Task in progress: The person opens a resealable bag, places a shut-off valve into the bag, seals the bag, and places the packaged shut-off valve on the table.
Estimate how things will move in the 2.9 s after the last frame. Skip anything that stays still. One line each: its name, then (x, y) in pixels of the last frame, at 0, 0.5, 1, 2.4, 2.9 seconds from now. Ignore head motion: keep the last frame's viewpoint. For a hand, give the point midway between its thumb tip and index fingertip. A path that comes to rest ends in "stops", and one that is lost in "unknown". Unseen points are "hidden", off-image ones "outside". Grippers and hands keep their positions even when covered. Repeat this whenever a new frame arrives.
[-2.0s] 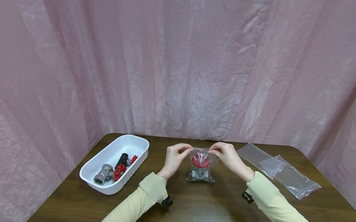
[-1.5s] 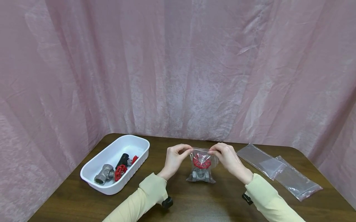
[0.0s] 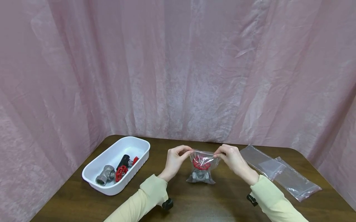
right hand: (212, 156) (212, 154) (211, 153) (213, 150) (226, 148)

